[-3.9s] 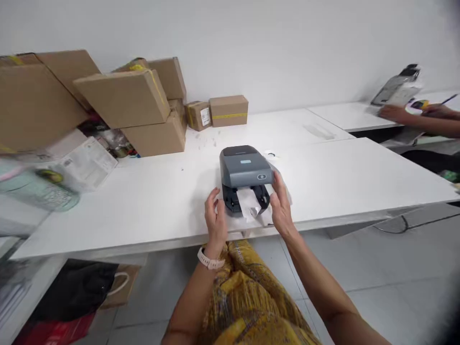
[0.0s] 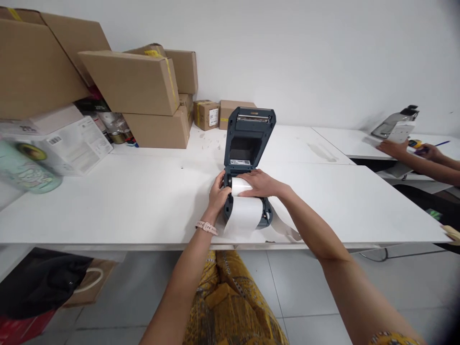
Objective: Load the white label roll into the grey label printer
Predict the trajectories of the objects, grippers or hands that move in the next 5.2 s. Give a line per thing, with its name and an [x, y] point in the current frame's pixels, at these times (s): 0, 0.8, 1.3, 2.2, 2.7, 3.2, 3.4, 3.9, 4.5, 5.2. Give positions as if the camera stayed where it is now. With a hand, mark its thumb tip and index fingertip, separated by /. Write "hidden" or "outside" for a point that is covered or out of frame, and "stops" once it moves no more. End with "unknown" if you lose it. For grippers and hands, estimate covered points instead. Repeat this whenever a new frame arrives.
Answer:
grey label printer: [247, 172] [248, 175] [253, 176] [256, 191] [250, 185] [250, 182] [249, 180] [249, 190] stops
left hand: [230, 190]/[226, 170] [229, 186]/[226, 171] [269, 229]/[262, 204] [272, 255]/[274, 228] [264, 247]/[275, 224] [287, 215]/[285, 202] [290, 211]/[286, 199] [229, 206]/[226, 183] [242, 220]/[225, 190] [245, 230]/[238, 247]
right hand: [239, 194]/[236, 178] [238, 247]/[236, 222] [275, 239]/[264, 230] [275, 166]/[254, 162] [233, 216]/[221, 191] unknown

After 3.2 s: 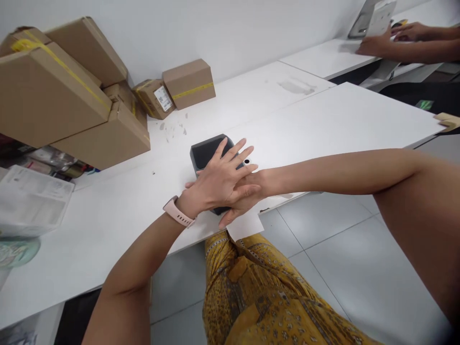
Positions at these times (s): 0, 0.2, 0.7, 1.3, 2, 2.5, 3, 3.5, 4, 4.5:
grey label printer: [214, 168] [215, 165] [219, 175] [221, 177] [217, 176] [217, 176] [215, 174] [219, 175] [214, 160] [217, 154]
left hand: [262, 188]/[259, 173] [263, 183]/[259, 169] [201, 203]/[191, 179] [219, 213]/[196, 185] [229, 218]/[232, 234] [228, 220]/[229, 240] [211, 213]/[195, 196] [219, 210]/[196, 191] [199, 164]/[186, 151] [206, 179]/[195, 156]

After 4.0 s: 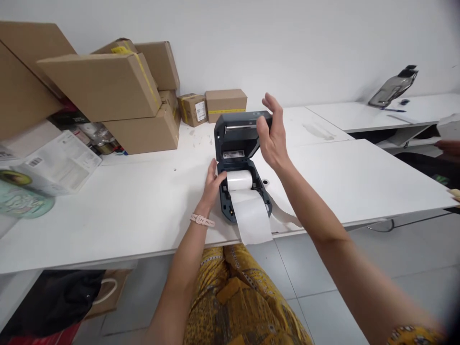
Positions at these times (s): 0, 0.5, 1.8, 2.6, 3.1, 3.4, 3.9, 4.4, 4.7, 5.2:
wide white label roll: [239, 180] [239, 180] [287, 166] [262, 163] stops
small narrow white paper roll: [266, 183] [266, 183] [266, 183] [266, 183] [260, 177] [256, 171] [236, 188] [236, 188] [237, 188] [240, 187]
left hand: [225, 170]/[215, 157] [226, 186]/[221, 163] [225, 186]/[219, 162] [225, 185]/[221, 163] [226, 186]/[220, 163] [226, 186]/[220, 163] [225, 186]/[220, 163] [230, 186]/[222, 163] stops
right hand: [261, 122]/[263, 93] [237, 158]/[232, 147] [281, 168]/[283, 156] [282, 180]/[278, 182] unknown

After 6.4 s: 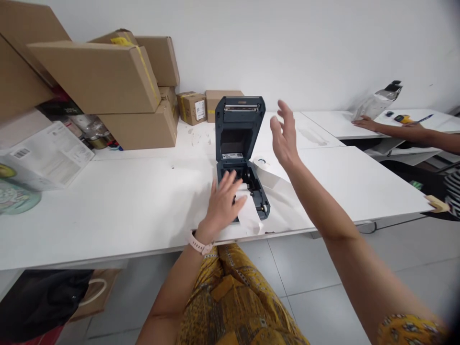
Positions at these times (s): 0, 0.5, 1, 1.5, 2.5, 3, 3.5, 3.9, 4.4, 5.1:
grey label printer: [241, 165] [243, 182] [240, 186] [238, 184] [237, 183] [238, 183] [239, 184] [243, 182] [242, 173] [239, 169]
left hand: [243, 197]/[243, 181] [264, 277]/[265, 246] [239, 233]/[232, 212] [243, 201]/[233, 190] [242, 200]/[230, 187] [244, 216]/[217, 183] unknown
right hand: [273, 120]/[274, 101] [278, 139]/[253, 138] [270, 206]/[250, 197] [254, 197]/[260, 174] [251, 200]/[243, 193] [243, 202]/[243, 194] [253, 196]/[251, 179] [257, 172]/[251, 165] [275, 76]/[255, 106] unknown

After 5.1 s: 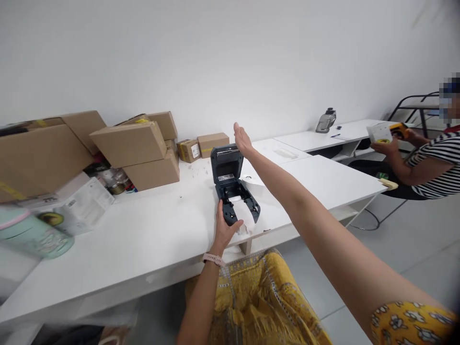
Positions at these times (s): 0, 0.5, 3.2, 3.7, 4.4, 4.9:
grey label printer: [234, 187] [239, 196] hidden hidden [232, 185] [231, 186]
small narrow white paper roll: [234, 199] [234, 199] [235, 198] [275, 170] [258, 187] [257, 188]

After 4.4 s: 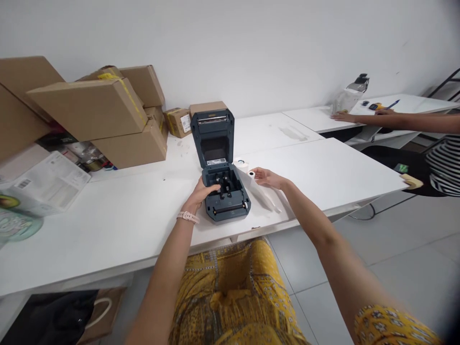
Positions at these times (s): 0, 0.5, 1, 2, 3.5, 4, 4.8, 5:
grey label printer: [221, 172] [220, 173] [222, 172] [220, 169] [221, 171] [224, 189] stops
wide white label roll: [241, 166] [243, 166] [246, 150] [219, 185] [222, 184] hidden hidden hidden
left hand: [221, 186]/[216, 174] [211, 191]/[211, 173] [211, 191]/[211, 173] [211, 189]/[205, 174] [207, 188]/[215, 187] [196, 191]/[210, 189] [221, 199]/[212, 189] [223, 214]/[208, 203]
right hand: [254, 184]/[250, 175] [245, 174]/[239, 160] [239, 158]/[236, 150] [222, 197]/[212, 179] [232, 96]/[224, 103] [249, 191]/[231, 182] [242, 196]/[230, 189] [241, 197]/[231, 194]

